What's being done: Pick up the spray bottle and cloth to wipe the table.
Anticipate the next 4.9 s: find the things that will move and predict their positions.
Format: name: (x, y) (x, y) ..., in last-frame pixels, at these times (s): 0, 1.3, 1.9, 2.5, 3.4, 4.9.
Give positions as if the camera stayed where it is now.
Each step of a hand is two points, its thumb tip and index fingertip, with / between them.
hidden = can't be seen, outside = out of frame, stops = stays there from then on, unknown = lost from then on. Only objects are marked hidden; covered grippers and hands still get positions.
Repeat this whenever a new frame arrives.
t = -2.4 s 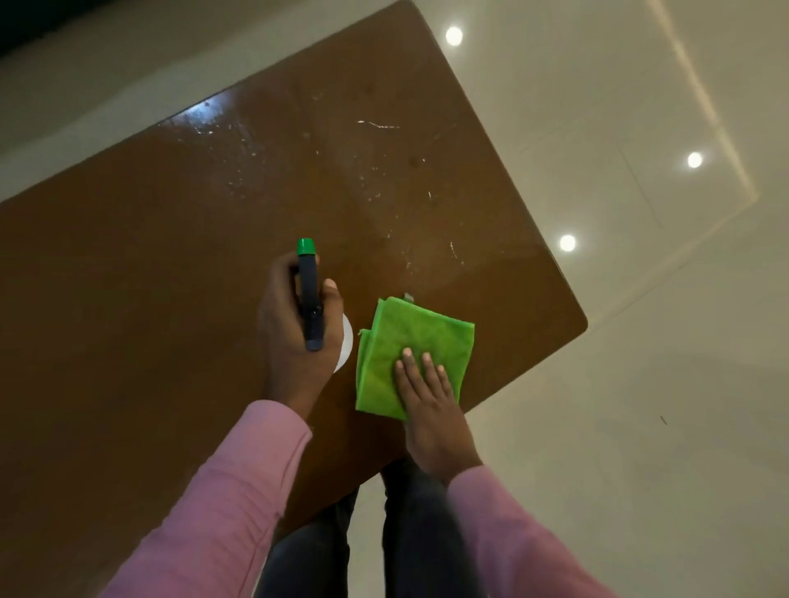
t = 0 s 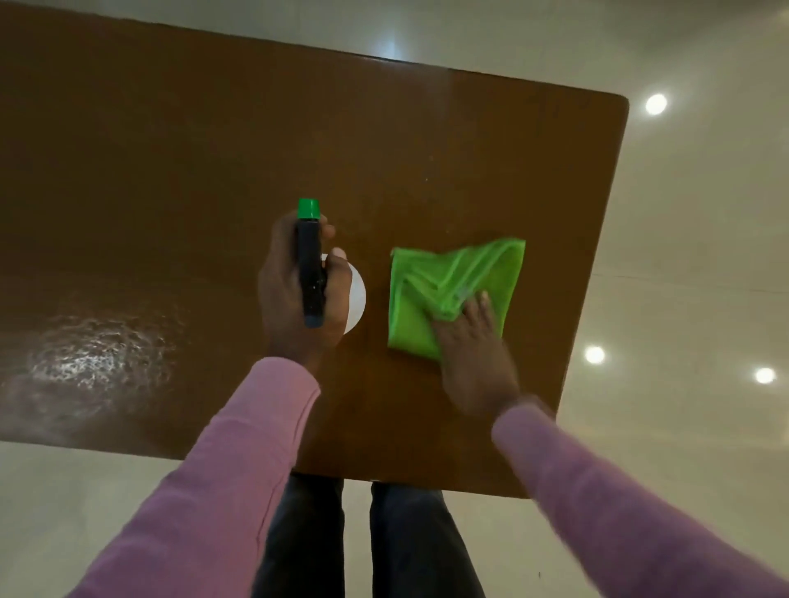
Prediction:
white spray bottle with black and green nozzle: (325, 281) (322, 294) (324, 301) (297, 419) (88, 467) outside
folded green cloth: (451, 296) (405, 123) (480, 390) (507, 293) (458, 453) (175, 402)
left hand: (337, 244)/(328, 215) (325, 268)/(313, 233) (340, 288)/(327, 243) (316, 413)/(308, 371) (106, 445)/(83, 416) outside
right hand: (447, 355)/(430, 309) (415, 187)/(399, 125) (461, 446)/(467, 393) (485, 350)/(499, 298) (409, 456)/(454, 439) (146, 420)/(197, 388)

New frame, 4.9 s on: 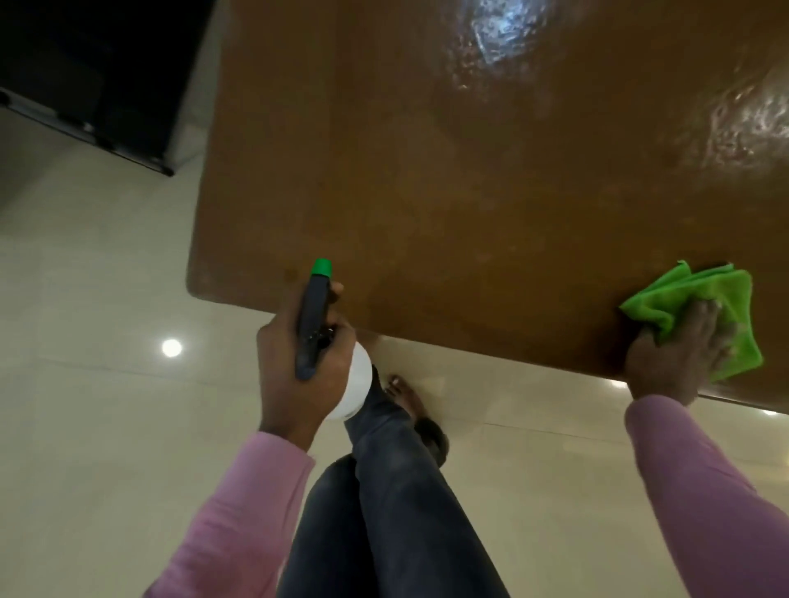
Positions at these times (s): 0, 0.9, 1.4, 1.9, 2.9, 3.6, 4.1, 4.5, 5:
white spray bottle with black and green nozzle: (330, 351) (164, 256) (28, 190) (31, 136) outside outside (287, 10) (254, 59) (149, 63)
folded green cloth: (698, 316) (552, 276) (246, 64) (223, 289) (424, 172) outside outside outside (475, 38)
left hand: (341, 319)/(342, 290) (194, 226)/(202, 201) (71, 159)/(82, 135) (68, 110)/(81, 74) outside unknown
right hand: (646, 336)/(697, 306) (515, 306)/(562, 282) (248, 154)/(246, 97) (223, 365)/(209, 311) (404, 268)/(408, 202) unknown

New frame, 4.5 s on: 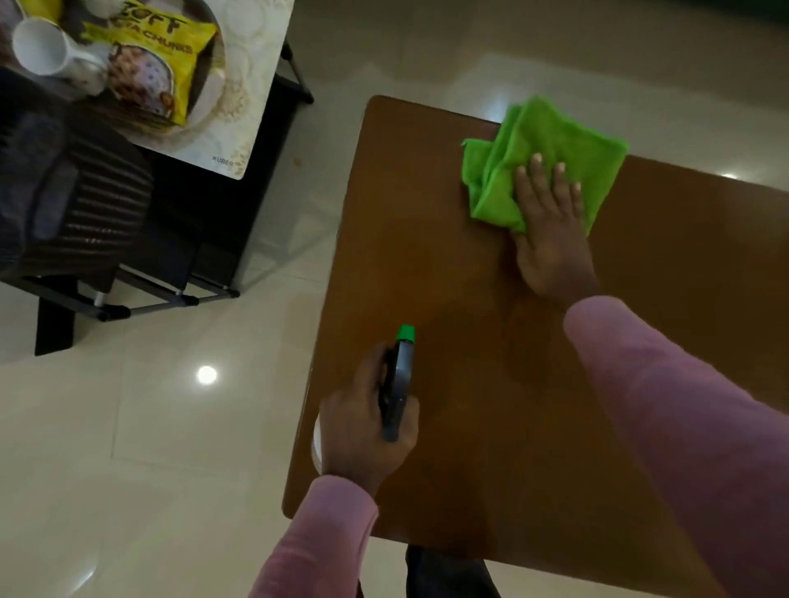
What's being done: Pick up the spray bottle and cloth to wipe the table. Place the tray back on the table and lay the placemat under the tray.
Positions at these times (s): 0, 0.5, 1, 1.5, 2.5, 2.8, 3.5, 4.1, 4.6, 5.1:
white spray bottle with black and green nozzle: (376, 407) (308, 483) (226, 561) outside outside (299, 590) (294, 572) stops
folded green cloth: (542, 165) (570, 351) (400, 462) (500, 505) (400, 503) (424, 491) (436, 491) stops
left hand: (412, 386)/(397, 344) (335, 450)/(334, 415) (257, 521)/(256, 500) (254, 565)/(247, 521) (303, 597)/(261, 558) (341, 580)/(310, 516) outside/(242, 529) outside outside outside
right hand: (518, 235)/(520, 172) (539, 408)/(549, 347) (387, 507)/(381, 462) (440, 511)/(489, 482) (436, 506)/(432, 485) (463, 499)/(468, 484) (451, 590)/(500, 560) outside outside unknown

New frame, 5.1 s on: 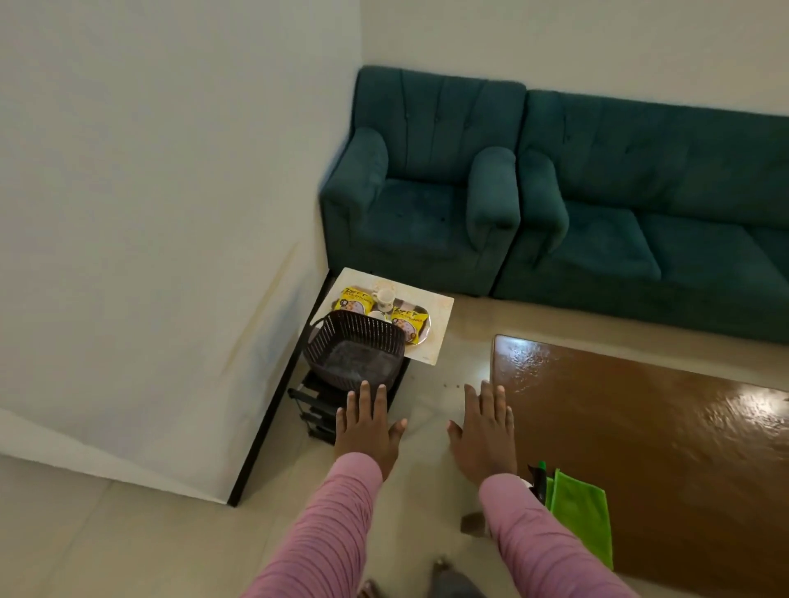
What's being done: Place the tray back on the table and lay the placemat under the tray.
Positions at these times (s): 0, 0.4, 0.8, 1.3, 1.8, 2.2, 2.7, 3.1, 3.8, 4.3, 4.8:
patterned tray with cups and yellow packets: (381, 316) (381, 316) (381, 316) (381, 316) (381, 316) (381, 316) (380, 317) (381, 316) (390, 295) (387, 265) (383, 277)
left hand: (400, 414)/(378, 381) (388, 366)/(371, 338) (370, 310)/(355, 289) (351, 275)/(340, 258) (347, 277)/(341, 262) (345, 297)/(339, 287) (335, 302)/(331, 304) (335, 300)/(333, 298) (338, 282)/(342, 287) (319, 254)/(329, 255) (303, 266)/(311, 263)
right hand: (452, 417)/(472, 381) (428, 364)/(450, 337) (408, 305)/(425, 283) (389, 279)/(410, 263) (391, 287)/(410, 276) (405, 313)/(423, 307) (420, 323)/(428, 327) (425, 323)/(423, 328) (435, 301)/(438, 304) (438, 272)/(448, 270) (441, 289)/(447, 286)

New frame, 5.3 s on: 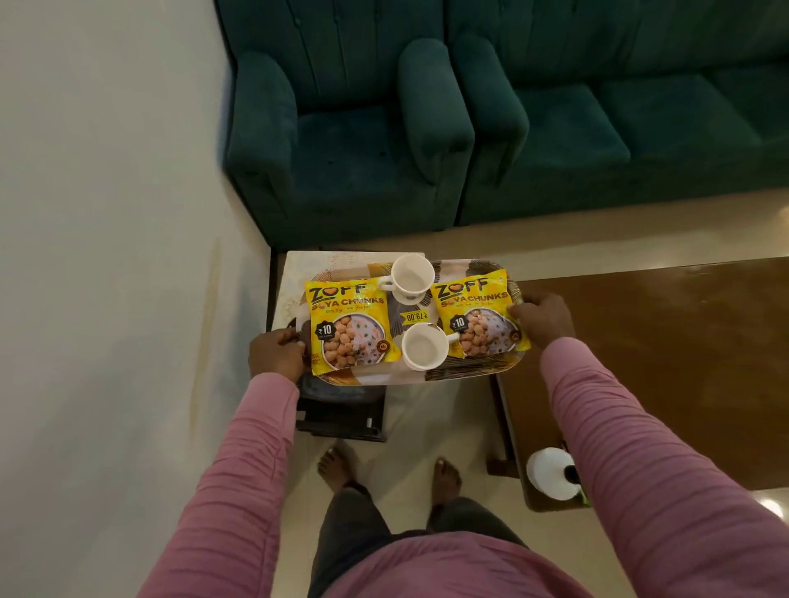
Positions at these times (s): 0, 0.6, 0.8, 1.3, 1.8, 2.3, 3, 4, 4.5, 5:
patterned tray with cups and yellow packets: (413, 321) (492, 374) (525, 391) (620, 361) (618, 333) (578, 340) stops
left hand: (299, 348)/(300, 334) (370, 408)/(366, 390) (399, 429)/(401, 417) (505, 395)/(502, 385) (527, 369)/(519, 357) (510, 365)/(505, 357) (531, 364)/(511, 354) (641, 416)/(614, 379) (609, 469)/(580, 423) (457, 449)/(430, 404)
right hand: (514, 311)/(507, 307) (602, 362)/(598, 363) (643, 377)/(638, 379) (743, 349)/(731, 349) (715, 316)/(709, 320) (644, 328)/(641, 328) (656, 326)/(669, 320) (707, 411)/(718, 368) (690, 471)/(704, 422) (555, 430)/(576, 382)

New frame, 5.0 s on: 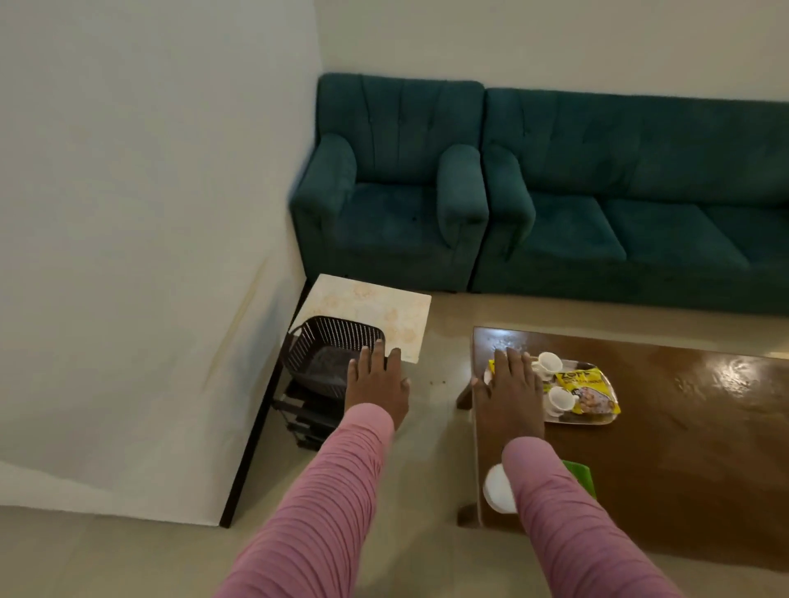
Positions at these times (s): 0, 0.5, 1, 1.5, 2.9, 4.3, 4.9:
cream floral placemat: (365, 317) (365, 317) (365, 317) (365, 317) (363, 274) (439, 338) (595, 408)
left hand: (405, 374)/(393, 342) (313, 321)/(312, 296) (317, 279)/(315, 262) (313, 263)/(313, 251) (289, 277)/(292, 273) (316, 340)/(317, 331) (458, 408)/(463, 399)
right hand: (479, 375)/(501, 347) (367, 313)/(392, 294) (365, 271)/(385, 258) (366, 262)/(385, 253) (428, 285)/(433, 284) (577, 389)/(580, 374) (786, 478)/(788, 466)

